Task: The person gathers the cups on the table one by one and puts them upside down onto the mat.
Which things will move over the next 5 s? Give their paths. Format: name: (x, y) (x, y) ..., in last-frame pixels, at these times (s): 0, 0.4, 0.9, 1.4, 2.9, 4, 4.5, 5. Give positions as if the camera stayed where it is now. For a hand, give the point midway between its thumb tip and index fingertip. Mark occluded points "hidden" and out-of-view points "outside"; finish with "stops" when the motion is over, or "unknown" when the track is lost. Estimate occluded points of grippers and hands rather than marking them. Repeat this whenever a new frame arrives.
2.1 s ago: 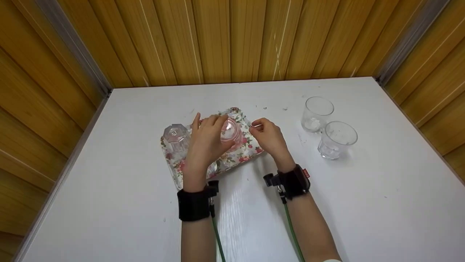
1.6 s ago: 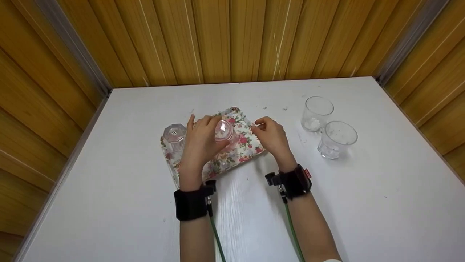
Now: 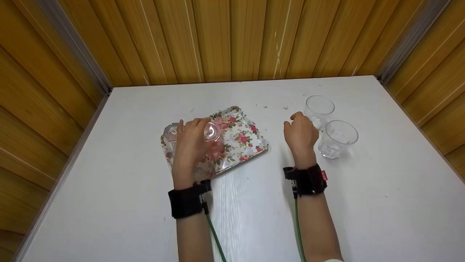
right hand: (294, 123) (296, 123) (301, 124) (306, 124) (327, 128) (331, 133) (328, 135) (326, 135)

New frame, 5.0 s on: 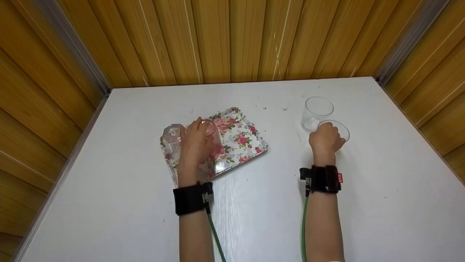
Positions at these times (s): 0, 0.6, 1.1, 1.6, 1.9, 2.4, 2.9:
clear faceted glass: (329, 138) (327, 138) (320, 137) (317, 135) (314, 134) (311, 133) (304, 132)
left hand: (214, 132) (214, 132) (218, 131) (219, 129) (220, 130) (224, 130) (230, 131)
right hand: (326, 136) (325, 135) (327, 131) (327, 128) (325, 128) (322, 125) (316, 124)

